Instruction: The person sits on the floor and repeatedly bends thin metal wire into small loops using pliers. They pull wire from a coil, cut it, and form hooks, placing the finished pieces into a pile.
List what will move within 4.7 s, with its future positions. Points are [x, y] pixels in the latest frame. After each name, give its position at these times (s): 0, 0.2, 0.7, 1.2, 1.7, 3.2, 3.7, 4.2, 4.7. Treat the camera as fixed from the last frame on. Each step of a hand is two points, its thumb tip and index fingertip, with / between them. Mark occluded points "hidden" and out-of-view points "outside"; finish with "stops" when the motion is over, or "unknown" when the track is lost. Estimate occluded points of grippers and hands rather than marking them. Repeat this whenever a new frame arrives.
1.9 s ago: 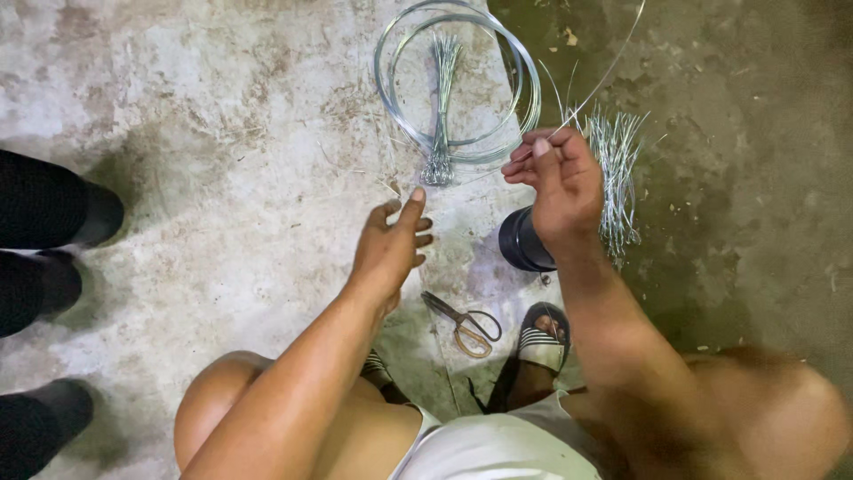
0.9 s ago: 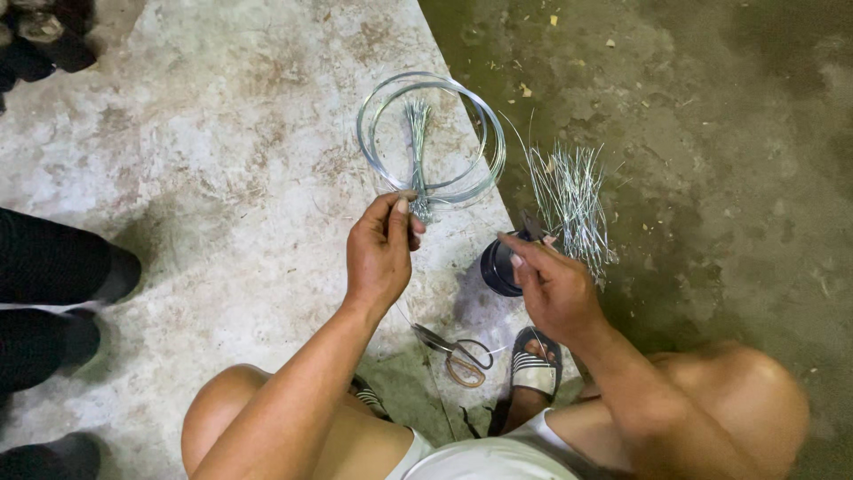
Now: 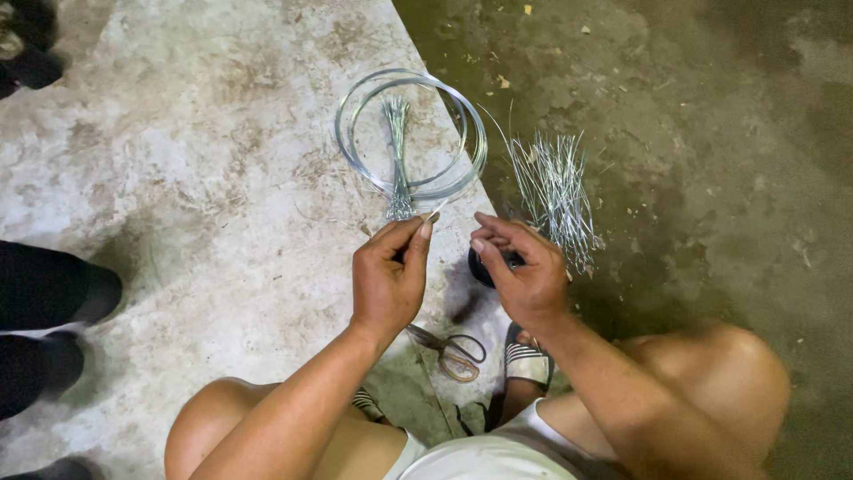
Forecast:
thin silver wire strand: [437, 213] [456, 227] [455, 231] [409, 273] [409, 275] [419, 274] [412, 213] [428, 242] [407, 239]
left hand: [427, 228]/[429, 220] [442, 240]/[444, 228] [443, 244]/[445, 233] [399, 209]/[413, 202] [389, 208]/[408, 205] [321, 233]/[338, 225] [421, 256]/[402, 248] [465, 279]/[459, 265] [459, 276]/[459, 272]
right hand: [480, 245]/[479, 217] [471, 244]/[476, 211] [463, 247]/[469, 216] [419, 307]/[419, 280] [428, 288]/[426, 284] [512, 290]/[512, 291] [498, 252]/[498, 253] [475, 272]/[473, 274] [473, 284]/[465, 281]

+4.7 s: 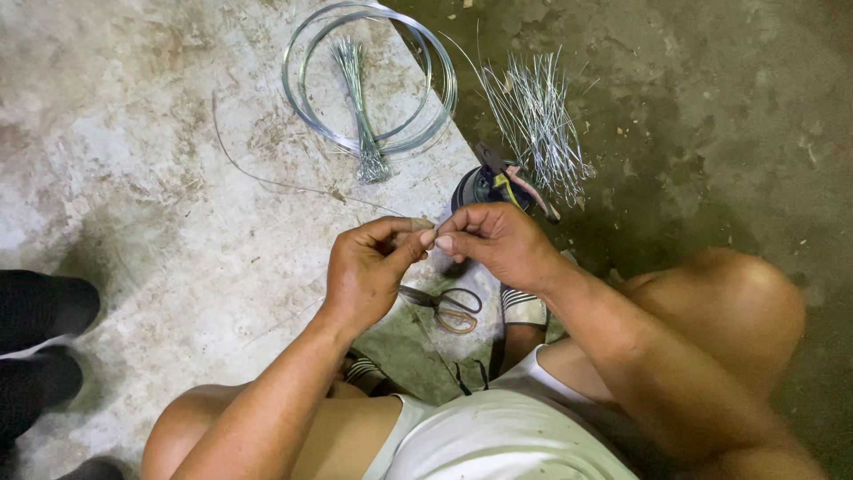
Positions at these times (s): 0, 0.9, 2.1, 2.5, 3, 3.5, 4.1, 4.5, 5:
thin silver wire strand: [367, 204] [403, 218] [401, 225] [404, 231] [406, 238] [424, 249] [445, 236] [478, 245] [566, 194]
left hand: [427, 237]/[429, 233] [426, 243]/[424, 244] [427, 258]/[421, 281] [425, 260]/[421, 275] [427, 266]/[422, 271] [430, 271]/[428, 291] [434, 251]/[433, 235] [455, 267]/[461, 260] [423, 273]/[427, 260]
right hand: [447, 243]/[439, 241] [442, 247]/[438, 247] [446, 268]/[448, 260] [449, 269]/[446, 253] [449, 267]/[448, 270] [447, 282]/[447, 272] [464, 230]/[462, 238] [501, 218]/[507, 231] [710, 115]/[720, 160]

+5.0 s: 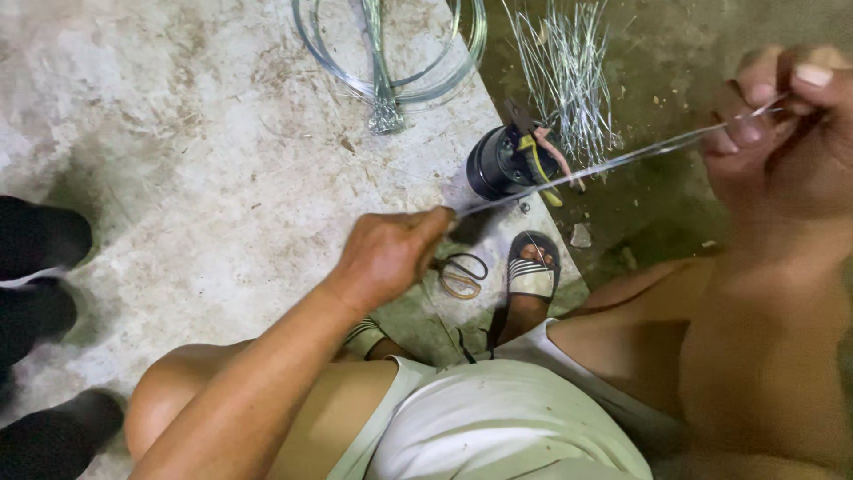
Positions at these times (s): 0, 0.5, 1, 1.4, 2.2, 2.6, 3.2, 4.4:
thin silver wire strand: [613, 163] [468, 206] hidden hidden hidden hidden hidden hidden
thin silver wire strand: hidden hidden hidden [494, 209] [523, 153] [505, 146] [497, 110] [448, 179]
left hand: [439, 235]/[445, 222] [461, 225]/[468, 185] [415, 170]/[424, 149] [294, 105]/[291, 67] [364, 133]/[383, 121] [456, 195]/[473, 192] [394, 147]/[409, 159] [429, 190]/[439, 186]
right hand: [806, 83]/[803, 139] [478, 194]/[485, 211] [511, 248]/[505, 226] [517, 242]/[517, 242] [530, 109]/[525, 97] [588, 64]/[593, 54] [612, 63]/[624, 54] [498, 180]/[492, 158]

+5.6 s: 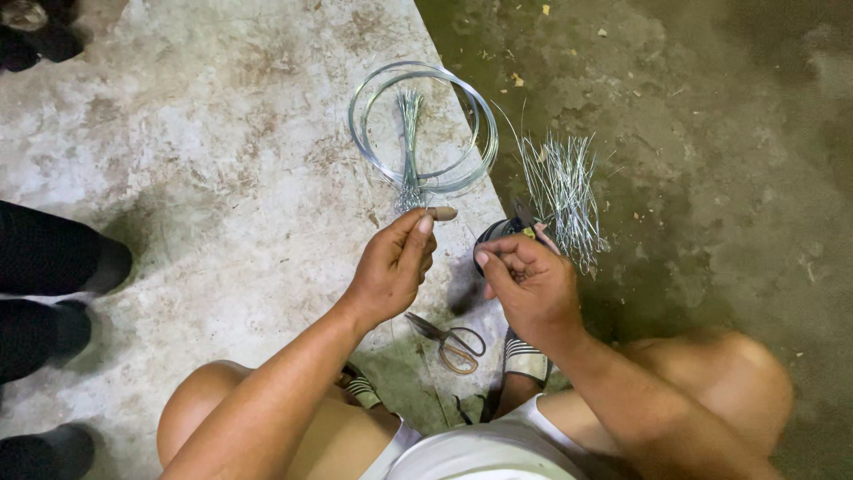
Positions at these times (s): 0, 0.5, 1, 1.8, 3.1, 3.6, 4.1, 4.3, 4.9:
thin silver wire strand: [460, 237] [452, 242] [477, 240] [478, 241] [471, 254] [470, 264] [464, 254] [465, 254] [452, 276]
left hand: [430, 224]/[455, 219] [448, 239]/[459, 270] [466, 253]/[464, 251] [457, 255]/[461, 245] [460, 265]/[460, 259] [456, 274]/[464, 275] [449, 260]/[457, 266] [452, 259]/[459, 263] [455, 280]/[456, 272]
right hand: [482, 260]/[480, 259] [486, 261]/[482, 245] [495, 232]/[491, 233] [518, 230]/[500, 226] [499, 234]/[494, 234] [499, 254]/[496, 252] [485, 260]/[487, 253] [483, 259]/[483, 251] [475, 280]/[478, 275]

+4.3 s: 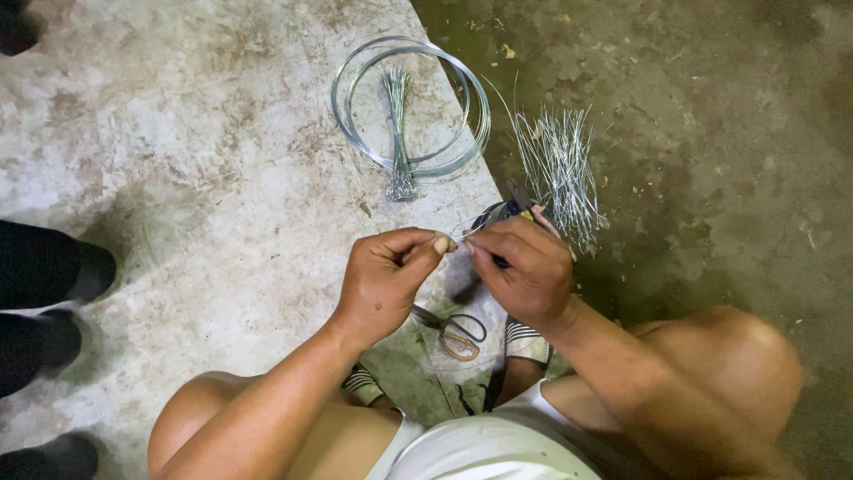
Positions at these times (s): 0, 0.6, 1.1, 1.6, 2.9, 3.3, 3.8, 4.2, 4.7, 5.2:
thin silver wire strand: [456, 240] [443, 265] [454, 276] [442, 244] [452, 265] [449, 255] [454, 266] [457, 279] [456, 283] [452, 263]
left hand: [443, 246]/[450, 249] [446, 268]/[448, 260] [448, 284]/[453, 278] [436, 247]/[435, 238] [441, 270]/[442, 263] [440, 257]/[438, 251] [446, 274]/[446, 266] [452, 288]/[455, 284] [457, 292]/[455, 296] [446, 272]/[449, 272]
right hand: [476, 245]/[475, 237] [467, 268]/[469, 263] [471, 264]/[464, 266] [461, 263]/[458, 256] [464, 266]/[460, 272] [463, 267]/[457, 269] [473, 260]/[472, 252] [472, 274]/[468, 269] [469, 277]/[467, 273] [468, 266]/[462, 267]

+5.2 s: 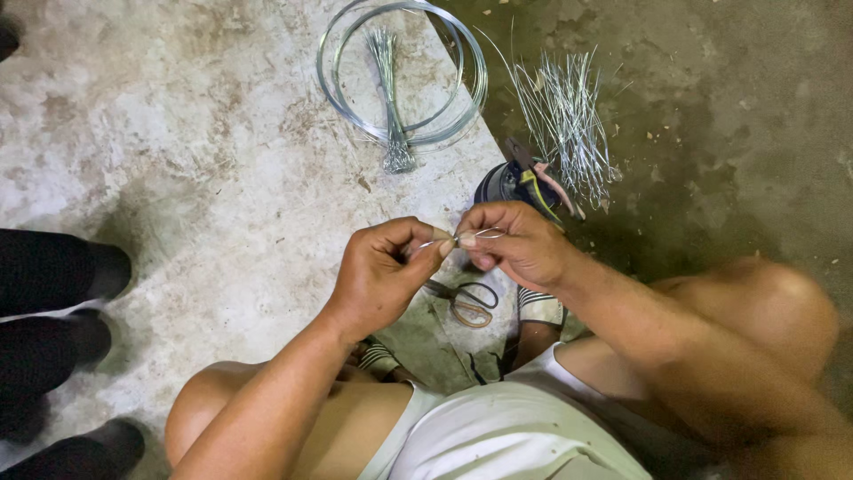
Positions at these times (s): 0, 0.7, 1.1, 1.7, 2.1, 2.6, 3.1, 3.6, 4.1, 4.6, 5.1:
thin silver wire strand: [452, 239] [446, 235] [453, 260] [445, 238] [445, 239] [452, 246] [450, 242] [464, 264] [456, 247] [456, 253] [454, 222]
left hand: [444, 248]/[448, 248] [438, 241]/[439, 233] [447, 268]/[452, 261] [437, 245]/[437, 243] [438, 251]/[434, 247] [445, 252]/[440, 260] [446, 249]/[444, 259] [458, 274]/[448, 271] [444, 258]/[438, 256] [451, 263]/[440, 260] [442, 232]/[437, 228]
right hand: [470, 240]/[464, 241] [462, 242]/[465, 239] [468, 253]/[466, 253] [464, 245]/[459, 228] [465, 248]/[464, 236] [473, 264]/[471, 244] [469, 252]/[467, 239] [482, 260]/[485, 268] [485, 256]/[481, 242] [472, 260]/[476, 250] [491, 218]/[486, 214]

